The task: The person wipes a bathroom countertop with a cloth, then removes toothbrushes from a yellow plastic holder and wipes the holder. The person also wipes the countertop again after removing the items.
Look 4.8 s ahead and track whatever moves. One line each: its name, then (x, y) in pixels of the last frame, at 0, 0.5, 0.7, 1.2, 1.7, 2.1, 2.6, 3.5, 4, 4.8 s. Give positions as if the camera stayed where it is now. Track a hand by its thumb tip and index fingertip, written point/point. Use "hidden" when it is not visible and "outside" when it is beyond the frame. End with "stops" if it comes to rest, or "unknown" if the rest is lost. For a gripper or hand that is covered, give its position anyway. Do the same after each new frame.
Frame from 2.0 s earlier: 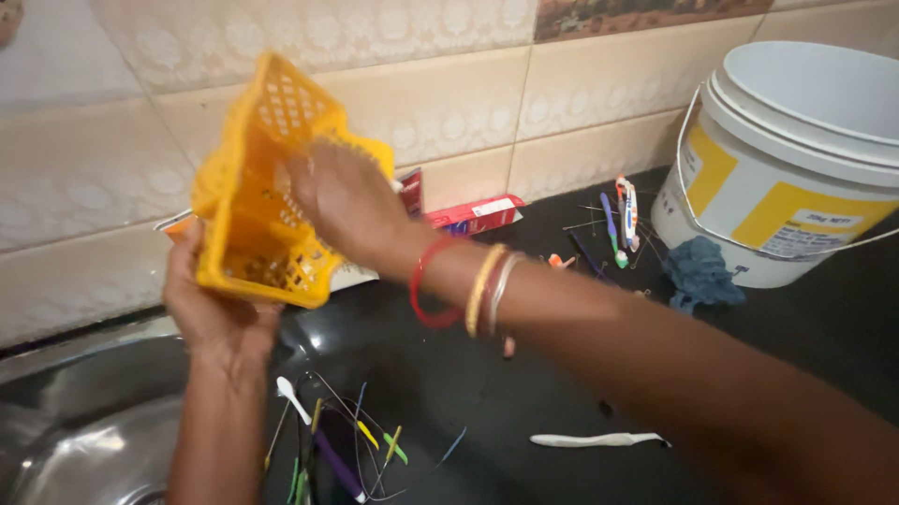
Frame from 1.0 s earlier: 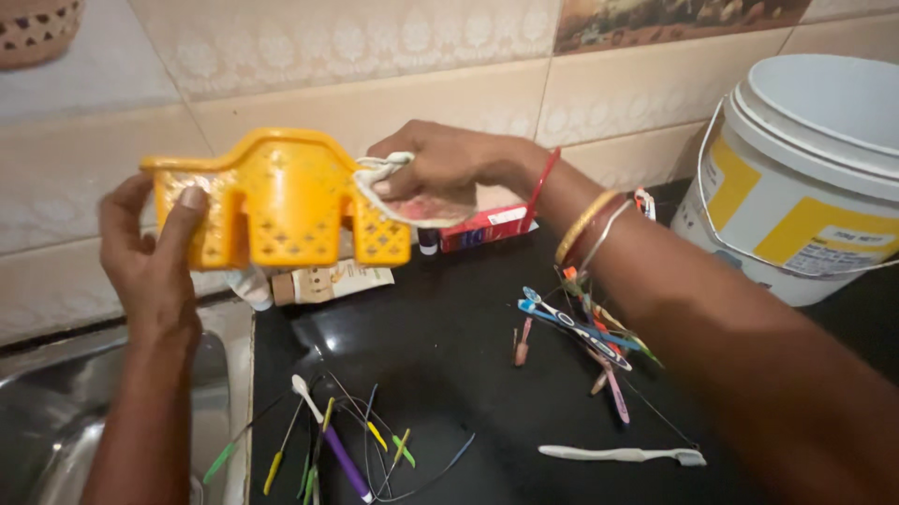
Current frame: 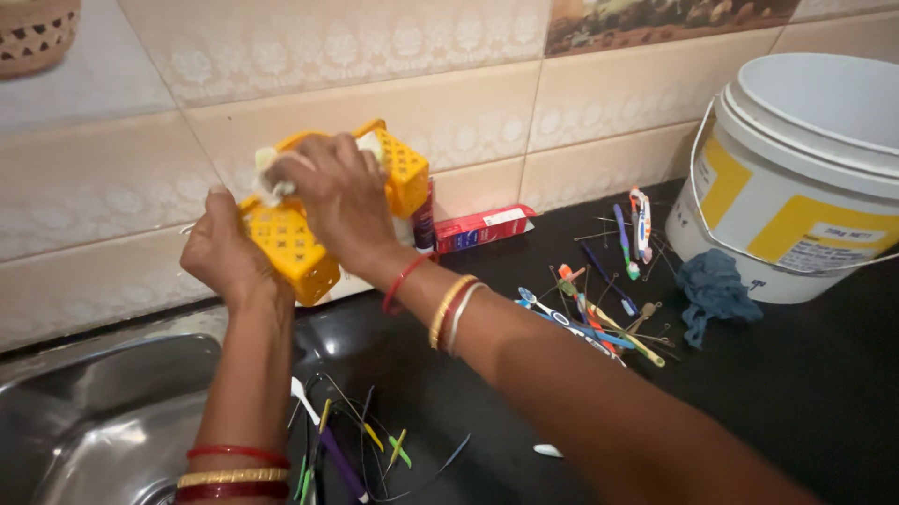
yellow plastic toothbrush holder: (320, 210) (334, 177) (312, 191) (325, 162) (303, 204) (293, 217) (265, 203) (281, 250) (268, 213) (272, 231)
white wiping cloth: (295, 166) (275, 205) (274, 173) (270, 181) (320, 111) (375, 114) (335, 110) (247, 159) (348, 179) (293, 144)
left hand: (212, 189)/(236, 214) (202, 198)/(227, 211) (206, 191)/(223, 211) (201, 186)/(228, 212) (196, 200)/(207, 226) (185, 244)/(201, 236) (168, 250)/(195, 243) (213, 155)/(213, 192) (135, 190)/(167, 194) (204, 215)/(227, 246)
right hand: (293, 193)/(273, 177) (258, 249)/(237, 228) (278, 191)/(260, 181) (236, 220)/(235, 197) (339, 113)/(331, 92) (383, 103)/(382, 112) (287, 76)/(280, 106) (241, 160)/(234, 131) (328, 170)/(362, 177) (291, 167)/(316, 130)

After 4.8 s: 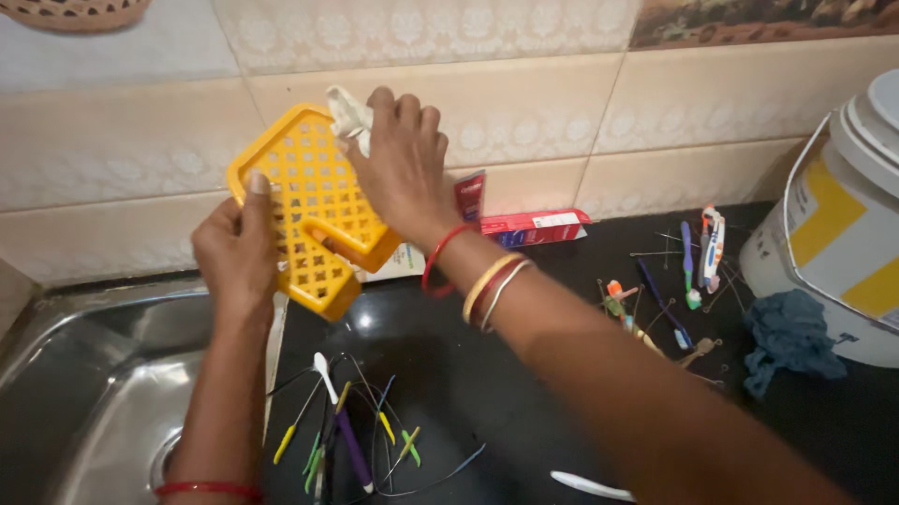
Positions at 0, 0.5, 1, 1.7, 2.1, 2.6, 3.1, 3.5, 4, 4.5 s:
yellow plastic toothbrush holder: (320, 208) (312, 210) (324, 189) (334, 204) (330, 219) (302, 216) (297, 208) (318, 225) (298, 196) (296, 203)
white wiping cloth: (351, 121) (307, 165) (317, 187) (325, 133) (347, 156) (305, 205) (303, 198) (310, 170) (270, 215) (292, 178)
left hand: (258, 185)/(276, 217) (218, 173)/(250, 225) (209, 172)/(256, 222) (225, 179)/(270, 230) (233, 190)/(267, 248) (200, 219)/(239, 240) (245, 249)/(269, 241) (268, 253)/(290, 245) (246, 250)/(271, 231) (251, 245)/(284, 225)
right hand: (346, 145)/(376, 109) (336, 189)/(306, 169) (275, 191)/(252, 168) (328, 134)/(319, 105) (371, 159)/(357, 138) (292, 237)/(299, 180) (311, 211)/(312, 178) (333, 159)/(313, 116) (279, 236)/(291, 206) (296, 163)/(309, 136)

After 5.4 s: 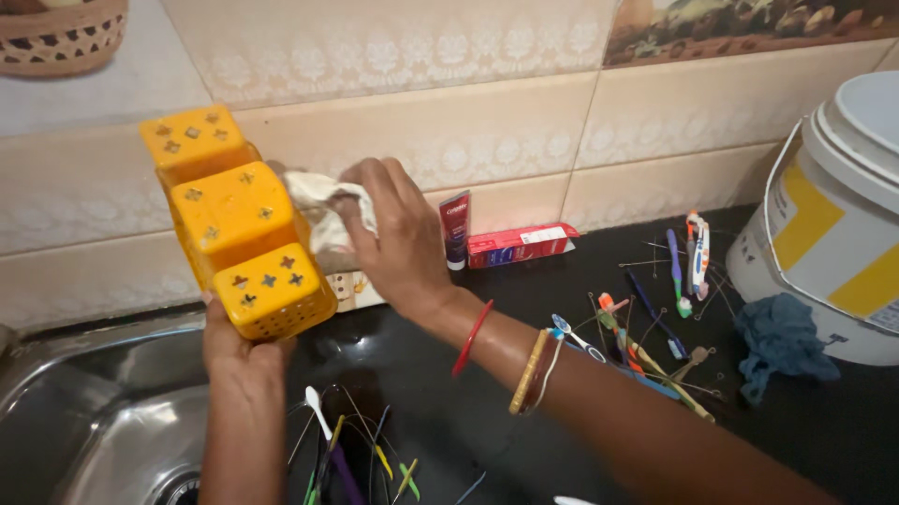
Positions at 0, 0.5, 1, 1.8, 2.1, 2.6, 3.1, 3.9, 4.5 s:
yellow plastic toothbrush holder: (239, 222) (247, 232) (236, 225) (228, 193) (242, 202) (239, 251) (280, 255) (286, 264) (259, 261)
white wiping cloth: (326, 210) (284, 269) (360, 261) (334, 222) (334, 247) (291, 240) (283, 255) (362, 259) (272, 301)
left hand: (207, 280)/(236, 255) (211, 301)/(243, 270) (245, 278)/(270, 259) (127, 265)/(244, 243) (101, 324)/(205, 245) (219, 293)/(242, 265) (213, 292)/(249, 248) (210, 290)/(236, 255) (181, 292)/(203, 261)
right hand: (343, 205)/(351, 187) (314, 280)/(303, 253) (343, 206)/(326, 241) (284, 276)/(268, 252) (305, 265)/(286, 248) (300, 255)/(291, 222) (285, 265)/(295, 256) (297, 302)/(306, 299) (293, 307)/(288, 303)

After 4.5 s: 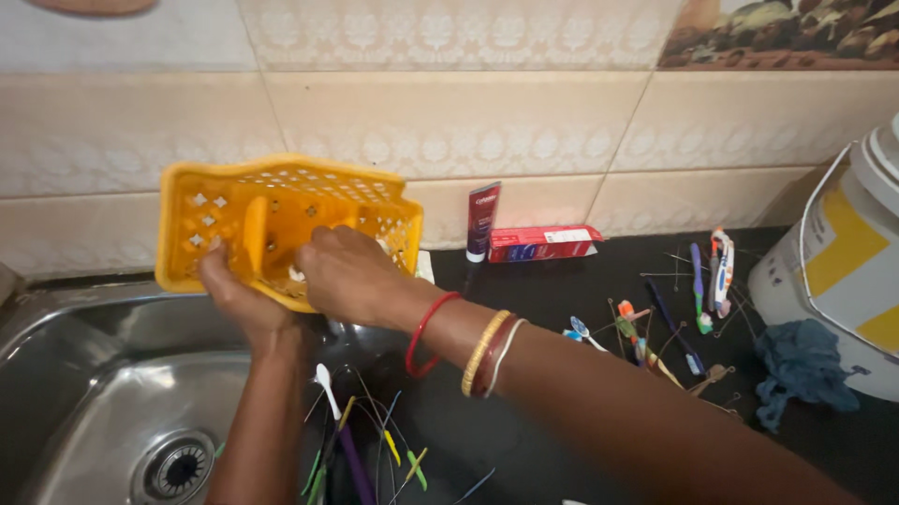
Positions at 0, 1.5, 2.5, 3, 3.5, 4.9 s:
yellow plastic toothbrush holder: (288, 231) (395, 212) (395, 224) (368, 218) (326, 219) (287, 178)
white wiping cloth: (298, 274) (314, 202) (295, 216) (285, 224) (345, 109) (344, 142)
left hand: (209, 253)/(232, 225) (270, 210)/(328, 189) (275, 213)/(315, 207) (252, 195)/(271, 209) (194, 180)/(250, 174) (200, 230)/(230, 197)
right hand: (319, 281)/(313, 277) (302, 193)/(303, 185) (318, 237)/(311, 231) (292, 229)/(269, 222) (339, 132)/(342, 81) (352, 206)/(327, 171)

